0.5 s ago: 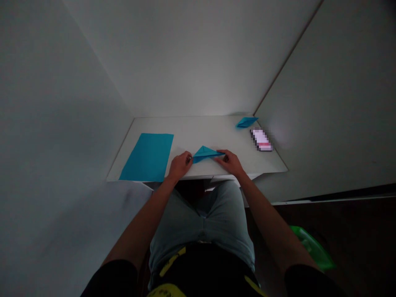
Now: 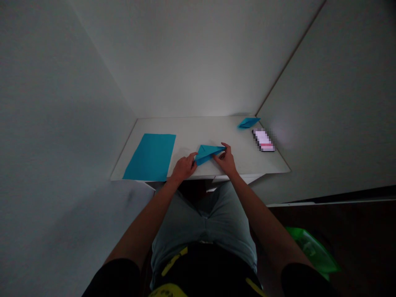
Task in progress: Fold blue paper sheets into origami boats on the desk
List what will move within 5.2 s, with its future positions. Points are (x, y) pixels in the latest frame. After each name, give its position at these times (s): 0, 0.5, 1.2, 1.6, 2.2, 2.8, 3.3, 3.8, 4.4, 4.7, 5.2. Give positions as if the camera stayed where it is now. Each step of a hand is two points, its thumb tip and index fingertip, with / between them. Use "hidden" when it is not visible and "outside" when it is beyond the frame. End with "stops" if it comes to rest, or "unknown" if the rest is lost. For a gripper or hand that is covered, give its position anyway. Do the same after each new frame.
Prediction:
folded blue paper boat: (207, 153) (209, 152) (201, 156) (203, 161) (205, 164) (204, 163) (204, 166) (207, 159) stops
left hand: (195, 163)/(197, 154) (196, 164)/(199, 157) (196, 160)/(194, 147) (195, 159)/(197, 155) (199, 165)/(198, 165) (198, 160)/(200, 155) (204, 180)/(204, 159) (202, 162)/(201, 163) (198, 158)/(201, 156) (197, 157)/(199, 153) (194, 155)/(197, 156)
right hand: (213, 155)/(221, 144) (210, 152)/(216, 142) (209, 161)/(207, 152) (214, 159)/(208, 153) (212, 168)/(212, 165) (214, 163)/(208, 158) (210, 180)/(205, 164) (213, 159)/(213, 160) (215, 157)/(213, 155) stops

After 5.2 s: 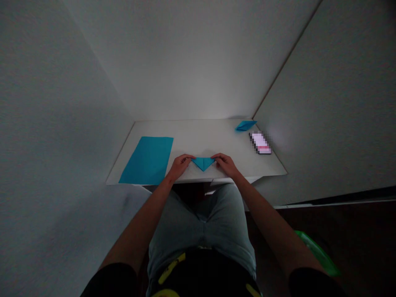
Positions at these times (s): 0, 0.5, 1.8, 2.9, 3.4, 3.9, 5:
left hand: (192, 158)/(194, 159) (195, 159)/(194, 159) (199, 164)/(202, 151) (201, 158)/(201, 160) (201, 158)/(202, 160) (199, 156)/(199, 160) (198, 155)/(196, 160)

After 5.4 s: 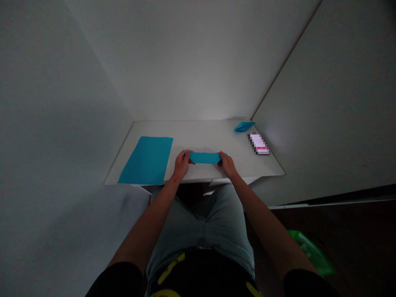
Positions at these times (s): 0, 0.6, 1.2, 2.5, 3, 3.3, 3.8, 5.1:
folded blue paper boat: (205, 158) (201, 157) (205, 158) (232, 133) stops
blue paper sheet: (147, 160) (147, 160) (147, 160) (147, 160) (193, 161) (202, 162) (204, 166) (206, 159)
left hand: (190, 149)/(192, 154) (184, 148)/(188, 154) (184, 148)/(186, 147) (165, 161)/(163, 158) (200, 173)/(192, 160) (207, 188)/(201, 162) (183, 180)/(193, 166) (192, 169)/(194, 165)
right hand: (220, 151)/(216, 160) (217, 156)/(214, 155) (219, 166)/(216, 166) (227, 154)/(225, 149) (216, 162)/(214, 155) (214, 184)/(210, 164) (218, 179)/(212, 169) (217, 170)/(217, 168)

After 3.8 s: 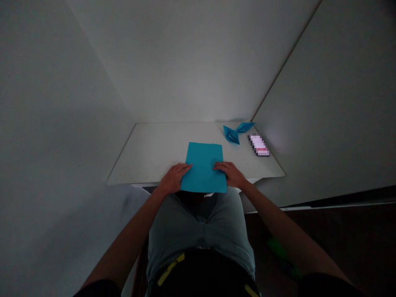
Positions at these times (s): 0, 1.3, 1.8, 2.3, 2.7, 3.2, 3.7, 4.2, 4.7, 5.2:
blue paper sheet: (204, 167) (205, 160) (207, 158) (206, 161) (202, 163) (203, 161) (203, 157) (203, 168) (201, 167) (201, 165)
left hand: (183, 181)/(193, 166) (192, 170)/(194, 166) (193, 163)/(192, 163) (192, 154)/(191, 151) (189, 156)/(188, 156) (188, 156)/(188, 157) (190, 160)/(189, 156) (182, 156)/(187, 156) (199, 168)/(200, 159) (202, 169)/(199, 156)
right hand: (218, 180)/(212, 170) (216, 171)/(216, 169) (216, 167)/(217, 168) (218, 152)/(215, 153) (215, 160)/(213, 154) (217, 157)/(217, 157) (217, 159)/(214, 154) (222, 156)/(216, 157) (213, 162)/(211, 155) (209, 169)/(203, 162)

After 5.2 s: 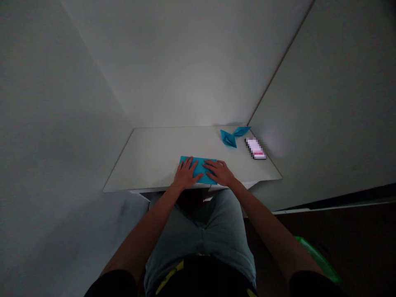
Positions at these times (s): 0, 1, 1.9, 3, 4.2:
blue paper sheet: (199, 169) (198, 175) (191, 158) (202, 171) (201, 173)
left hand: (200, 173)/(197, 160) (199, 185)/(200, 171) (186, 159)/(179, 153) (189, 165)/(188, 162) (190, 165)/(189, 166)
right hand: (207, 173)/(201, 166) (209, 166)/(206, 162) (210, 168)/(210, 164) (212, 164)/(212, 161) (210, 167)/(211, 165)

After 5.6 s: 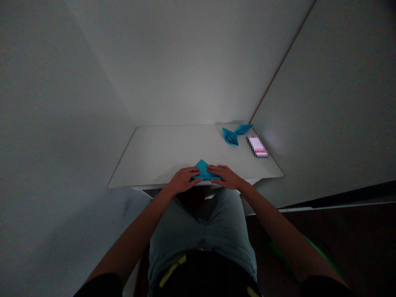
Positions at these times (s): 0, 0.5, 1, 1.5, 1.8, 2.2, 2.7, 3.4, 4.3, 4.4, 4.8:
left hand: (201, 180)/(202, 174) (197, 174)/(200, 169) (197, 176)/(201, 173) (191, 186)/(199, 175) (190, 178)/(193, 177) (190, 163)/(191, 159) (190, 177)/(194, 171) (191, 178)/(192, 172) (191, 173)/(193, 168) stops
right hand: (211, 181)/(205, 171) (212, 175)/(206, 170) (211, 175)/(205, 171) (214, 185)/(207, 172) (217, 176)/(212, 174) (216, 160)/(215, 156) (218, 174)/(212, 170) (217, 175)/(214, 173) (215, 171)/(215, 159) (216, 171)/(214, 161) (217, 171)/(212, 170)

